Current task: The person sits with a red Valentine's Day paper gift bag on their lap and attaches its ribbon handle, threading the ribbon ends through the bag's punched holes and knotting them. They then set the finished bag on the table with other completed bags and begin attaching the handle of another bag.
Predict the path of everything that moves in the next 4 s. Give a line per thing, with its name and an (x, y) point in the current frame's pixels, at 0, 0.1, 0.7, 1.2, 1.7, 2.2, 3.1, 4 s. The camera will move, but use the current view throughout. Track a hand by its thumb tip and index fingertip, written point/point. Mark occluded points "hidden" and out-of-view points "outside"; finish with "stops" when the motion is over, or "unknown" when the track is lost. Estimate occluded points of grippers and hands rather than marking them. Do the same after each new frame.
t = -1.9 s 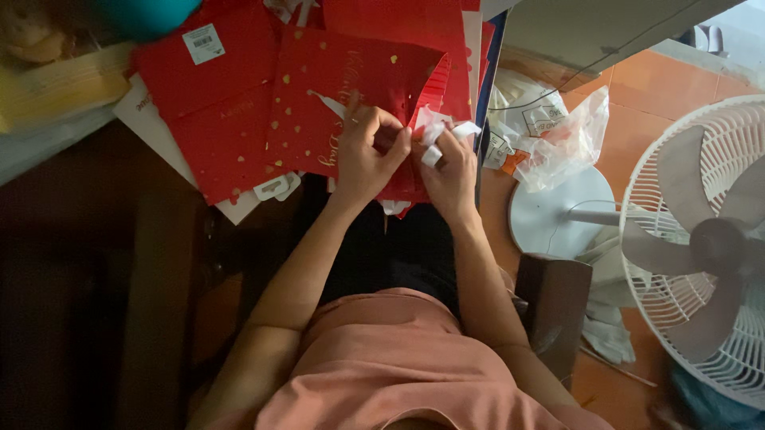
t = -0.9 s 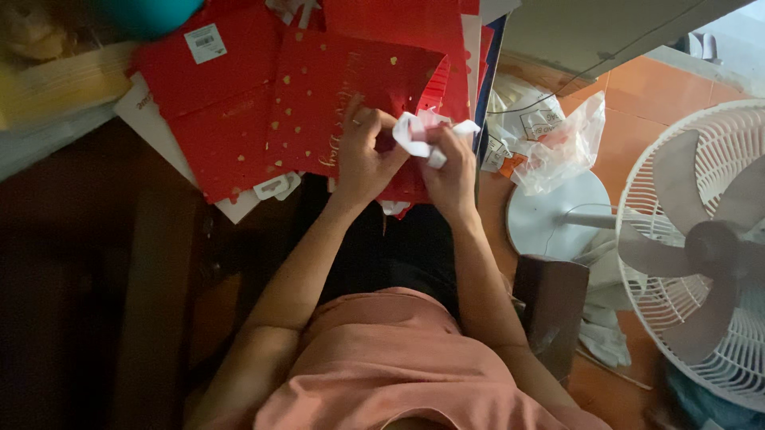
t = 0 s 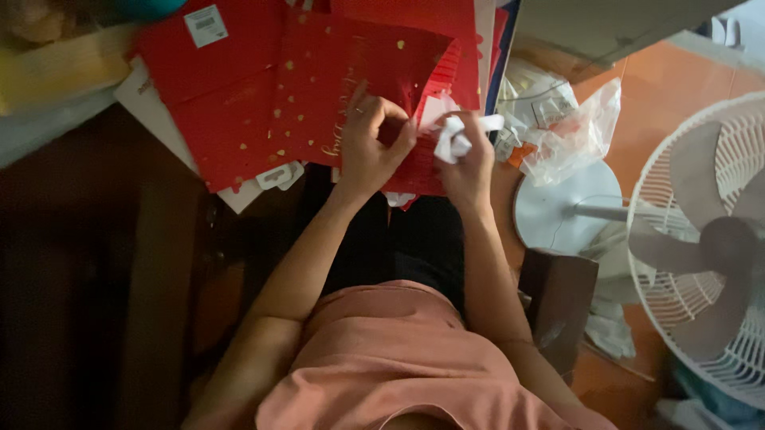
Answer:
white ribbon handle: (454, 136) (432, 139) (427, 143) (435, 147) (439, 144) (447, 140) (438, 143) (495, 123)
left hand: (415, 123)/(400, 123) (412, 123)/(398, 124) (412, 128)/(396, 127) (406, 148)/(406, 143) (410, 143)/(404, 142) (412, 146)/(409, 143) (420, 143)/(409, 137) (426, 126)/(412, 80)
right hand: (435, 141)/(442, 123) (423, 148)/(430, 125) (419, 145)/(421, 134) (430, 146)/(431, 134) (429, 147)/(432, 131) (433, 144)/(438, 130) (429, 153)/(428, 127) (476, 121)/(479, 110)

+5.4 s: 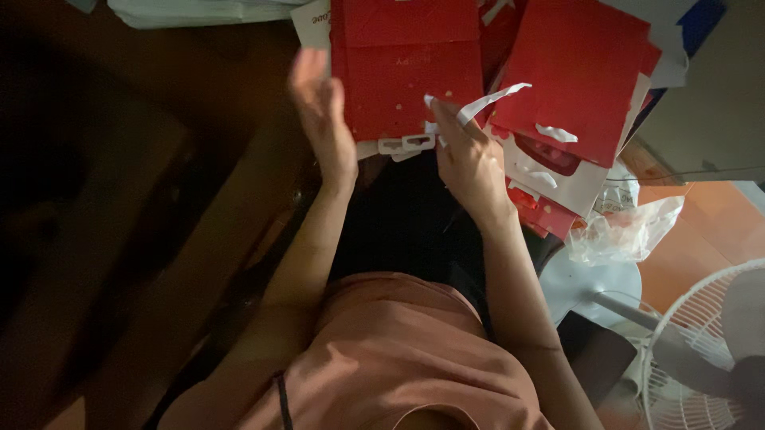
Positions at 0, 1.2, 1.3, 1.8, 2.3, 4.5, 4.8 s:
white ribbon handle: (473, 109) (458, 132) (456, 134) (464, 127) (479, 113) hidden hidden
left hand: (330, 85)/(309, 48) (448, 125)/(456, 149) (448, 130)/(456, 149) (439, 109)/(458, 112) (441, 106)/(466, 109) (514, 53)/(519, 25) (512, 167)/(546, 93)
right hand: (442, 133)/(435, 97) (462, 139)/(459, 117) (463, 139)/(463, 116) (467, 141)/(469, 126) (490, 130)/(487, 116) (524, 132)/(528, 113) (544, 140)/(545, 121)

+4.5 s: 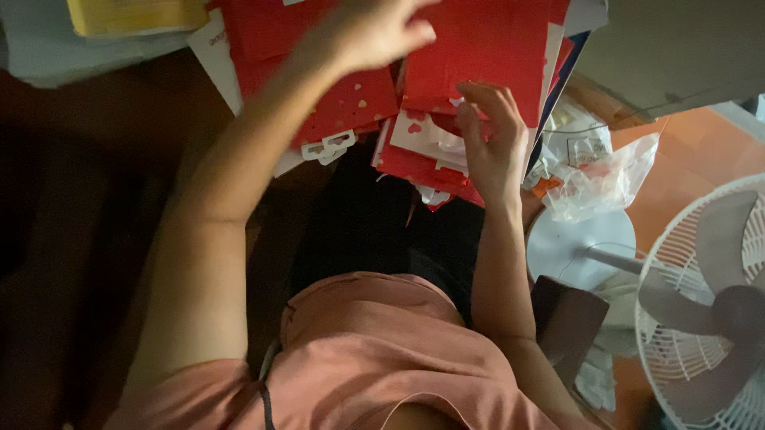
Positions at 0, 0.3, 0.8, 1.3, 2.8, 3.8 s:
red Valentine's gift bag with gold hearts: (478, 48) (478, 48) (475, 55) (441, 88) (414, 102) (415, 98)
white ribbon handle: (459, 103) (459, 103) (492, 95) (502, 132) (491, 136) (470, 130)
left hand: (441, 26)/outside (470, 141)/(487, 60) (484, 80)/(466, 83) (480, 142)/(470, 137) (448, 128)/(438, 131) (442, 115)/(437, 117)
right hand: (466, 105)/(466, 85) (487, 108)/(485, 90) (496, 124)/(492, 114) (493, 133)/(514, 123) (498, 144)/(501, 148) (470, 146)/(473, 139)

